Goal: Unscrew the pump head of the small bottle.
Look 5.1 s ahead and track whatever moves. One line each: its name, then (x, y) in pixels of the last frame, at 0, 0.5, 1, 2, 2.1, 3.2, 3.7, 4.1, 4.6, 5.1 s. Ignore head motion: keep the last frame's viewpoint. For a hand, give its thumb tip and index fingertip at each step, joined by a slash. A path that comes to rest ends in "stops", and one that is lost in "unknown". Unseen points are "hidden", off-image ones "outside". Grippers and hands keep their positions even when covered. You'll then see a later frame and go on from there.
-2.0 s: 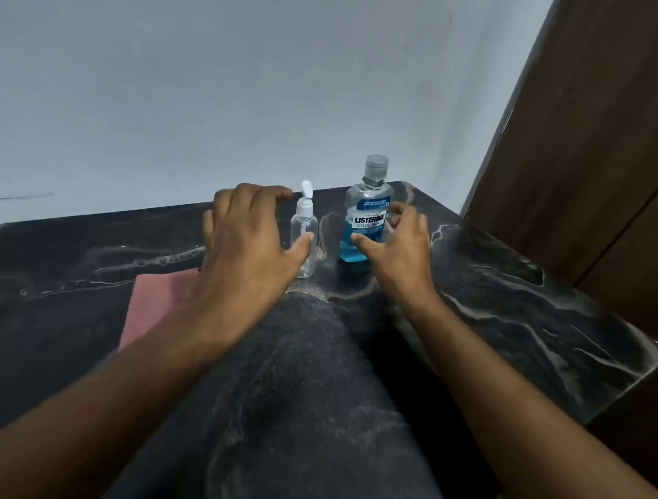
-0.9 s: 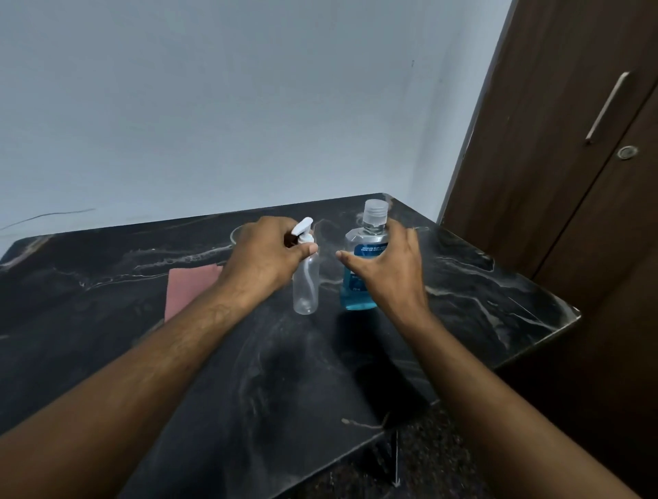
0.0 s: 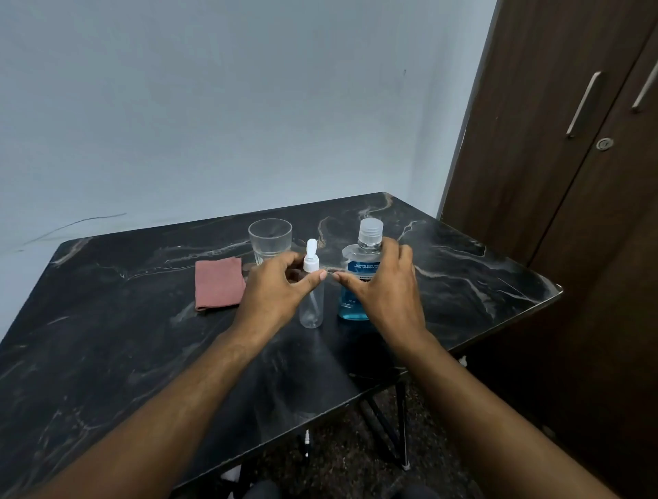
small clear plastic bottle: (311, 298) (313, 298) (310, 304) (302, 301) (301, 302) (302, 300) (297, 299) (287, 286) (249, 272) (263, 275)
white pump head with tube: (311, 256) (314, 259) (311, 259) (305, 255) (305, 255) (302, 251) (299, 244) (302, 202) (283, 228) (292, 283)
left hand: (324, 271)/(312, 259) (332, 300)/(311, 284) (325, 300)/(309, 290) (318, 298)/(307, 292) (317, 294)/(307, 291) (318, 296)/(306, 285) (316, 293)/(306, 284) (298, 292)/(301, 280) (257, 279)/(263, 270) (274, 279)/(265, 270)
right hand: (335, 274)/(380, 238) (362, 263)/(367, 243) (298, 266)/(321, 268) (301, 269)/(305, 274) (293, 268)/(305, 258) (300, 261)/(308, 250) (302, 254)/(307, 237) (308, 211)/(314, 202) (293, 236)/(296, 215) (284, 303)/(281, 287)

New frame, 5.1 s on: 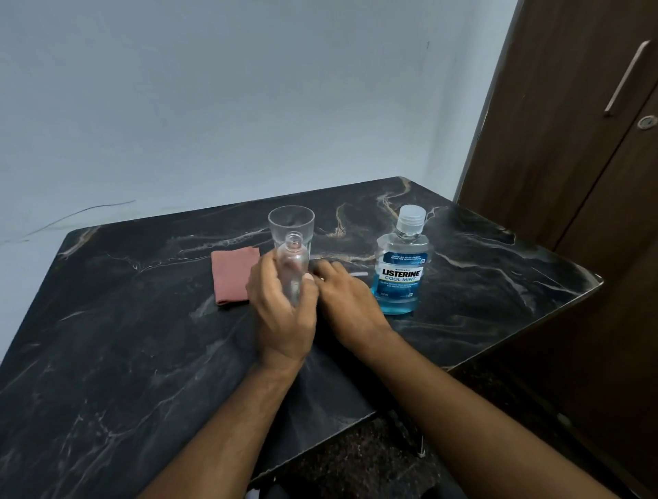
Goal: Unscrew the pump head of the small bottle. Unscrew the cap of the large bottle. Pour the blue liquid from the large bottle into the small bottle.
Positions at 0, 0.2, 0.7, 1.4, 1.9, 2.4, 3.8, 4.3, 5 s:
small clear plastic bottle: (292, 269) (301, 270) (314, 272) (330, 282) stops
white pump head with tube: (321, 276) (326, 275) (316, 293) stops
large Listerine bottle: (400, 272) (400, 272) (400, 272) (404, 272) (405, 277) (411, 281) (407, 278) stops
translucent bottle cap: (411, 219) (411, 219) (411, 219) (409, 219) (406, 222) (407, 220) (313, 240) (282, 311) (275, 311)
left hand: (305, 273)/(293, 262) (315, 275)/(303, 258) (330, 278)/(322, 271) (344, 286)/(326, 259) (326, 270)/(317, 247) (413, 224)/(398, 187) (329, 244)/(316, 224) (281, 314)/(277, 290) (347, 281)/(322, 244)
right hand: (310, 296)/(306, 279) (310, 304)/(306, 290) (365, 264)/(359, 253) (384, 267)/(411, 239) (378, 279)/(395, 268) (378, 281)/(394, 271) (375, 282)/(392, 272) (376, 281)/(393, 269) (381, 276)/(408, 255)

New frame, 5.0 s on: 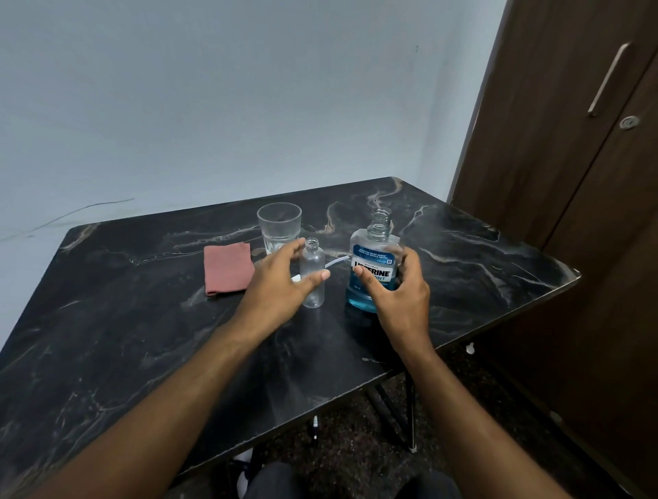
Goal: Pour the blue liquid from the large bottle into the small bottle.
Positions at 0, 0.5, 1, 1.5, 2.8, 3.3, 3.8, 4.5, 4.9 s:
small clear plastic bottle: (313, 274) (317, 256) (310, 257) (311, 261) (310, 265) stops
large Listerine bottle: (373, 269) (372, 268) (378, 249) (370, 246) (381, 244) (380, 241) stops
left hand: (326, 271)/(305, 238) (340, 271)/(309, 216) (334, 266)/(320, 241) (339, 274)/(321, 245) stops
right hand: (358, 267)/(385, 248) (356, 268)/(392, 237) (370, 261)/(375, 208) (376, 264)/(359, 219) (395, 262)/(362, 223) (399, 257)/(359, 221) stops

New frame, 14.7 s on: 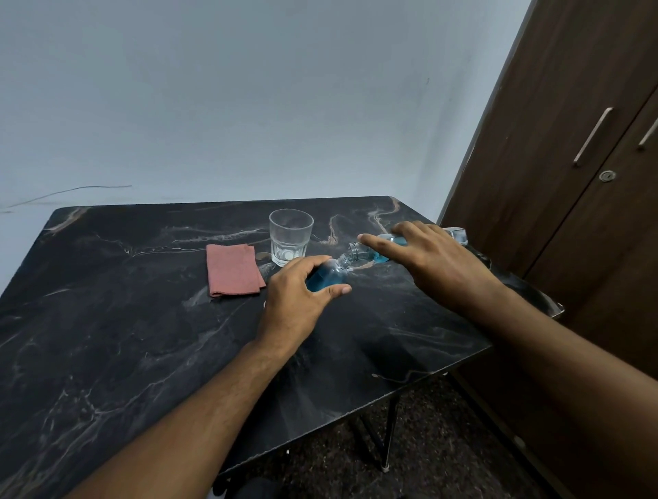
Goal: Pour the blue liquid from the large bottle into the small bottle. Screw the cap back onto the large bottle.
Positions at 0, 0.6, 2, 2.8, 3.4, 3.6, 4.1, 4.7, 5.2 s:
small clear plastic bottle: (323, 276) (322, 275) (331, 288) stops
large Listerine bottle: (395, 246) (394, 246) (399, 280) stops
translucent bottle cap: hidden hidden (276, 309) (276, 309) (276, 309) (276, 308) (281, 306) (366, 269) (460, 212)
left hand: (350, 288)/(332, 259) (348, 287)/(331, 258) (348, 284)/(332, 262) (263, 214)/(284, 227) (247, 221)/(279, 239) (255, 223)/(284, 242) (259, 224)/(289, 242) (317, 247)/(314, 246) (424, 283)/(385, 226)
right hand: (413, 259)/(365, 228) (412, 259)/(365, 226) (391, 276)/(412, 248) (407, 289)/(437, 264) (269, 316)/(286, 307) (277, 305)/(288, 302) (275, 303)/(291, 303) (354, 279)/(362, 257) (445, 214)/(454, 193)

